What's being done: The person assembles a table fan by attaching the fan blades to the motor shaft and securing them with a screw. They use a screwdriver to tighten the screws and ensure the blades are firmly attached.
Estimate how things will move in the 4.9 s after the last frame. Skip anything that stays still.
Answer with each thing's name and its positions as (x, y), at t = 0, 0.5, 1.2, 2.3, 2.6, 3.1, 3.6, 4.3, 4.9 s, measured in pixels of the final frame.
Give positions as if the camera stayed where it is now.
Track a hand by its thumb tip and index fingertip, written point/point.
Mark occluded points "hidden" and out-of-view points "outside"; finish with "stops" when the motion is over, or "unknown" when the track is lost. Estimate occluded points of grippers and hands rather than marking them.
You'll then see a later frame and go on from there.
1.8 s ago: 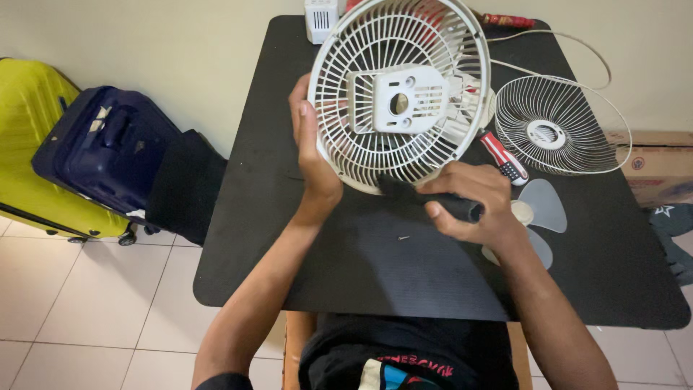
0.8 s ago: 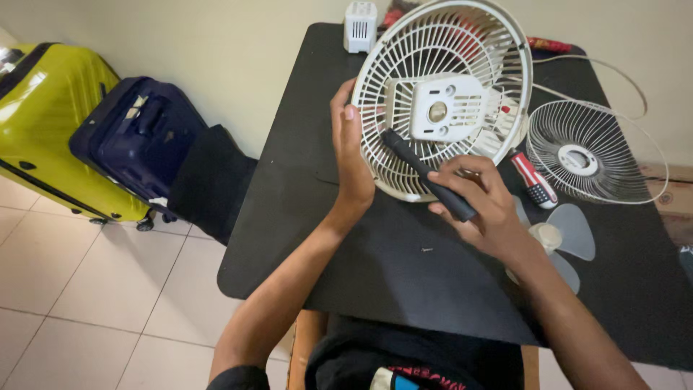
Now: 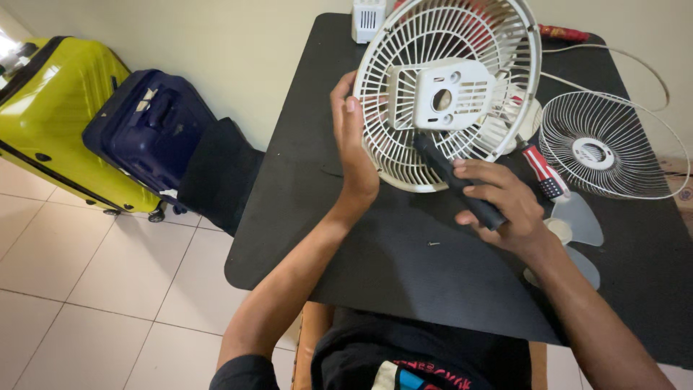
white plastic rear fan grille: (446, 92) (446, 95) (449, 97) (454, 95) (404, 66) (345, 48) (318, 72) (335, 72) (332, 73)
black cleaning brush: (459, 180) (465, 181) (461, 183) (455, 171) (477, 155) (462, 154) (457, 161) (441, 165) (405, 84)
left hand: (348, 97)/(361, 71) (356, 99)/(365, 73) (361, 100)/(369, 74) (370, 109)/(372, 75) (345, 101)/(331, 66) (359, 102)/(351, 71) (335, 118)/(344, 85) (347, 115)/(354, 96) (365, 118)/(358, 102)
right hand: (450, 217)/(470, 190) (463, 198)/(479, 171) (450, 210)/(461, 182) (456, 195)/(460, 182) (470, 178)/(488, 165) (456, 191)/(466, 168) (453, 196)/(460, 172) (441, 193)/(439, 166) (404, 102)/(394, 79)

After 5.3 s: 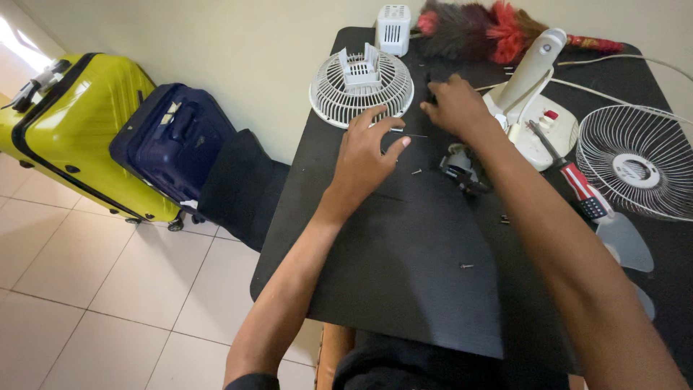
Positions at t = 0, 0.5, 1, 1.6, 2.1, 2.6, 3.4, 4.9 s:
screwdriver with American flag handle: (572, 177) (572, 177) (572, 177) (581, 178) (596, 169) (604, 208) (583, 206) (577, 205)
metal fan motor: (463, 169) (463, 169) (486, 172) (497, 175) (491, 174) (487, 171) stops
left hand: (407, 141)/(400, 124) (411, 144)/(405, 125) (469, 169)/(467, 157) (497, 195)/(504, 164) (509, 195)/(504, 158) (499, 190)/(499, 160) (492, 185)/(493, 155) (490, 185)/(497, 154)
right hand: (423, 108)/(431, 88) (443, 112)/(441, 103) (577, 189)/(577, 180) (563, 203)/(597, 182) (576, 186)/(612, 165) (599, 227)/(598, 205) (579, 221)/(575, 202) (575, 219)/(566, 203)

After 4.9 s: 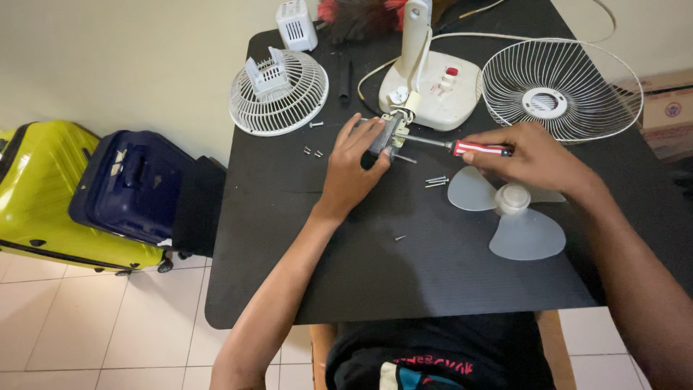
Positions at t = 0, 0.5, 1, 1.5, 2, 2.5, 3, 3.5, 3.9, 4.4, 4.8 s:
screwdriver with American flag handle: (467, 147) (461, 147) (460, 149) (457, 155) (446, 149) (463, 147) (467, 141) (474, 140) (469, 138) (468, 135) (463, 136)
right hand: (467, 161)/(463, 147) (466, 164)/(464, 144) (460, 156)/(466, 172) (450, 173)/(453, 154) (452, 171)/(442, 145) (484, 130)/(461, 132) (468, 156)/(478, 133) (483, 144)/(493, 126) (489, 133)/(491, 134) (480, 155)/(484, 124) (473, 155)/(484, 130)

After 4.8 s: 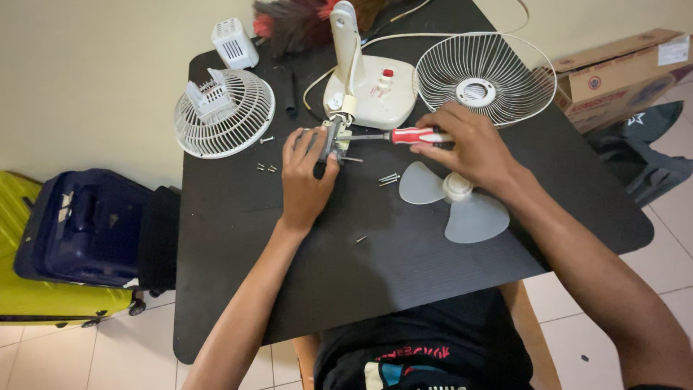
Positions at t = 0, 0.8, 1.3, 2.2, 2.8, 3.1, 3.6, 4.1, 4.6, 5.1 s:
right hand: (415, 152)/(421, 127) (413, 148)/(418, 120) (419, 142)/(423, 124) (424, 142)/(420, 117) (418, 143)/(424, 121) (433, 116)/(427, 125) (416, 146)/(414, 98) (411, 150)/(417, 102) (421, 141)/(421, 115) (424, 127)/(425, 114)

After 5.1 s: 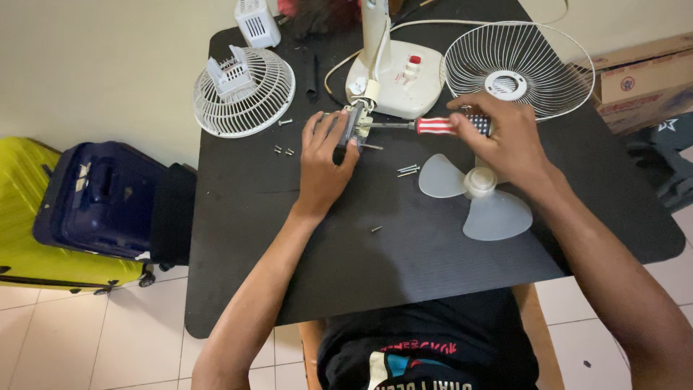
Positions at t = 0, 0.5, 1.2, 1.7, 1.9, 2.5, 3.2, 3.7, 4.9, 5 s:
right hand: (453, 118)/(455, 104) (457, 114)/(452, 116) (454, 117)/(450, 116) (452, 121)/(450, 101) (443, 144)/(447, 106) (452, 119)/(447, 101) (461, 105)/(442, 111) (449, 129)/(449, 100) (445, 133)/(448, 102) (460, 109)/(445, 104)

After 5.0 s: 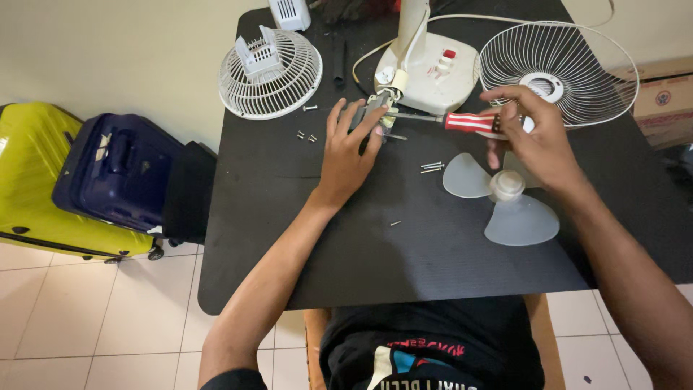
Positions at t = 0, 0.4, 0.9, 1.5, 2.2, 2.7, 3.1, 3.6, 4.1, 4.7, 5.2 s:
translucent three-blade fan propeller: (507, 185) (507, 185) (507, 185) (507, 185) (507, 185) (507, 185) (507, 185) (507, 185) (507, 185) (507, 185) (527, 192)
left hand: (378, 130)/(384, 107) (377, 129)/(383, 107) (377, 130)/(383, 107) (377, 130)/(384, 109) (377, 129)/(375, 99) (377, 131)/(369, 102) stops
right hand: (499, 106)/(482, 100) (482, 129)/(484, 109) (491, 115)/(485, 129) (493, 122)/(481, 125) (485, 117)/(480, 113) (503, 102)/(484, 110) (477, 136)/(492, 115) (479, 137)/(481, 118) (479, 128)/(481, 132) (495, 109)/(482, 115) (472, 139)/(485, 118)

